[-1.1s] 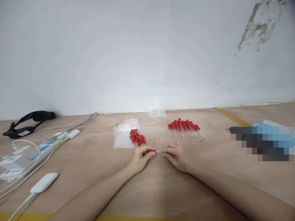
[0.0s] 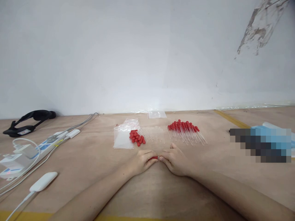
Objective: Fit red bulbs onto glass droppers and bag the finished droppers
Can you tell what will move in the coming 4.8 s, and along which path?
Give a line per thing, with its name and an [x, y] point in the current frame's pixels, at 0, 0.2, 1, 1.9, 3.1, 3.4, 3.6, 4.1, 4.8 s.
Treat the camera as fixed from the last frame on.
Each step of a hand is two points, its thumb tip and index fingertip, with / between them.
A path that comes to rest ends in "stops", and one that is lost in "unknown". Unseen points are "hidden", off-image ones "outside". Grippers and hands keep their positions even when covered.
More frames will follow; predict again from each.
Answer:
red rubber bulb: [153, 158] [157, 149] [167, 126] hidden hidden hidden hidden hidden hidden
clear glass dropper tube: [159, 158] [164, 151] hidden hidden hidden hidden hidden hidden hidden
red rubber bulb: hidden hidden hidden hidden [144, 135] [150, 147] [150, 147] [151, 154] [151, 154]
clear glass dropper tube: hidden hidden hidden [162, 141] [161, 143] [160, 146] [160, 148] [161, 154] [159, 154]
left hand: [158, 159]/[160, 158] [155, 156]/[153, 143] [153, 155]/[153, 153] [134, 127]/[135, 128] [145, 136]/[145, 134] [154, 150]/[153, 150] [153, 150]/[153, 150] [155, 156]/[156, 156] [156, 156]/[157, 156]
right hand: [162, 157]/[161, 162] [167, 150]/[164, 153] [168, 130]/[170, 130] [171, 144]/[169, 144] [169, 147]/[168, 148] [166, 149]/[164, 150] [165, 151]/[163, 153] [166, 154]/[166, 158] [162, 154]/[165, 161]

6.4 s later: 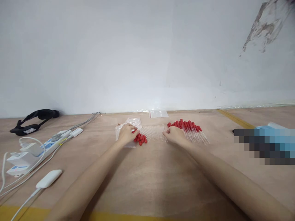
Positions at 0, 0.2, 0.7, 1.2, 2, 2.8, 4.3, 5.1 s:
red rubber bulb: [134, 131] [135, 131] [153, 148] [152, 150] [153, 153] [153, 154] hidden hidden
clear glass dropper tube: [165, 131] [167, 136] [169, 142] [162, 149] [162, 153] [160, 154] hidden hidden
left hand: [138, 131]/[137, 131] [138, 131]/[138, 133] [150, 147]/[152, 147] [154, 150]/[156, 151] [156, 154]/[158, 155] [157, 156]/[159, 155] [144, 140]/[143, 138] [150, 142]/[150, 138]
right hand: [166, 133]/[168, 138] [169, 140]/[171, 144] [172, 145]/[170, 143] [168, 152]/[165, 152] [167, 154]/[166, 157] [163, 155]/[163, 161] [168, 131]/[170, 133] [171, 140]/[173, 143]

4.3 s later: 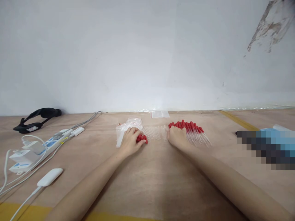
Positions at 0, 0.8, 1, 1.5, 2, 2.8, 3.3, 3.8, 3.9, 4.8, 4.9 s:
red rubber bulb: hidden hidden hidden [149, 137] [152, 147] [153, 155] [154, 156] [172, 126] [174, 122] hidden hidden
clear glass dropper tube: hidden [169, 140] [168, 140] [168, 140] [161, 146] [161, 154] [160, 156] [177, 130] [178, 127] hidden hidden
left hand: [145, 140]/[144, 138] [151, 142]/[150, 138] [150, 140]/[149, 141] [148, 140]/[151, 139] [156, 150]/[153, 146] [157, 157]/[157, 157] [157, 157]/[157, 157] [153, 153]/[154, 147] [153, 154]/[155, 149] [146, 139]/[147, 137] [146, 138]/[146, 136]
right hand: [170, 131]/[172, 133] [172, 141]/[174, 144] [172, 141]/[174, 144] [172, 141]/[173, 144] [166, 149]/[163, 149] [166, 153]/[164, 156] [163, 155]/[163, 161] [176, 131]/[178, 138] [177, 128]/[180, 134] [164, 133]/[165, 131] [164, 132]/[165, 131]

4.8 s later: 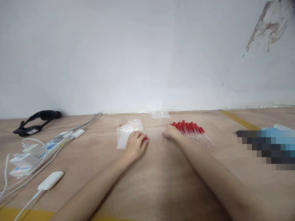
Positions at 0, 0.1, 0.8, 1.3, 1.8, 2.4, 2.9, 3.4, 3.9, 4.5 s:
red rubber bulb: hidden hidden hidden hidden [156, 145] [156, 146] [155, 148] [154, 152] [156, 154] [156, 158]
clear glass dropper tube: hidden hidden [172, 134] [171, 140] [164, 147] [165, 147] [163, 150] [163, 152] [165, 154] [163, 157]
left hand: [147, 140]/[148, 139] [147, 139]/[147, 137] [144, 137]/[145, 138] [146, 139]/[146, 139] [156, 147]/[157, 149] [156, 147]/[157, 148] [157, 149]/[158, 153] [159, 153]/[159, 155] [160, 156]/[161, 157] [161, 159]/[162, 160]
right hand: [165, 134]/[166, 132] [165, 133]/[166, 132] [174, 137]/[176, 139] [173, 142]/[174, 144] [170, 151]/[168, 152] [168, 151]/[167, 153] [167, 154]/[167, 157] [168, 155]/[169, 157] [170, 153]/[168, 155] [166, 156]/[167, 163]

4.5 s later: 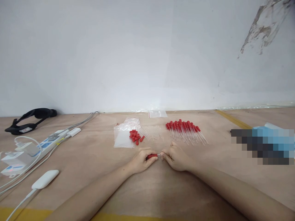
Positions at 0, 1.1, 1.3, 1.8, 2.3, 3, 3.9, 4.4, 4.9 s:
red rubber bulb: hidden hidden hidden hidden hidden [152, 151] [154, 155] [154, 156] [173, 123]
clear glass dropper tube: hidden hidden hidden hidden [162, 128] [162, 150] [163, 155] [161, 156] [178, 129]
left hand: [157, 157]/[158, 158] [153, 155]/[155, 152] [153, 155]/[155, 152] [145, 143]/[145, 143] [141, 138]/[141, 138] [154, 150]/[156, 149] [157, 156]/[158, 157] [157, 157]/[158, 157] [152, 152]/[153, 148]
right hand: [162, 153]/[164, 160] [175, 129]/[176, 131] [174, 129]/[176, 131] [162, 134]/[163, 133] [164, 131]/[165, 133] [167, 152]/[165, 151] [167, 156]/[165, 158] [163, 155]/[163, 160] [179, 132]/[178, 135]

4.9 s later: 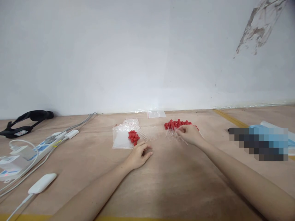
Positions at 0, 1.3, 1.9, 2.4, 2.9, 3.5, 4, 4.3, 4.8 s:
red rubber bulb: hidden hidden [152, 145] [152, 148] [152, 150] [153, 157] [151, 152] [172, 117] hidden
clear glass dropper tube: hidden hidden [166, 136] [162, 148] [161, 152] [161, 157] [159, 153] [176, 124] hidden
left hand: [151, 152]/[153, 149] [137, 136]/[138, 136] [151, 148]/[151, 146] [154, 150]/[152, 146] [154, 151]/[155, 151] [157, 159]/[157, 158] [155, 154]/[157, 151] [151, 151]/[152, 141] [152, 151]/[153, 147]
right hand: [178, 132]/[177, 135] [157, 133]/[157, 130] [168, 138]/[167, 141] [166, 152]/[162, 151] [165, 155]/[161, 156] [165, 157]/[167, 161] [162, 154]/[165, 161] [176, 127]/[176, 131] [174, 126]/[176, 127]

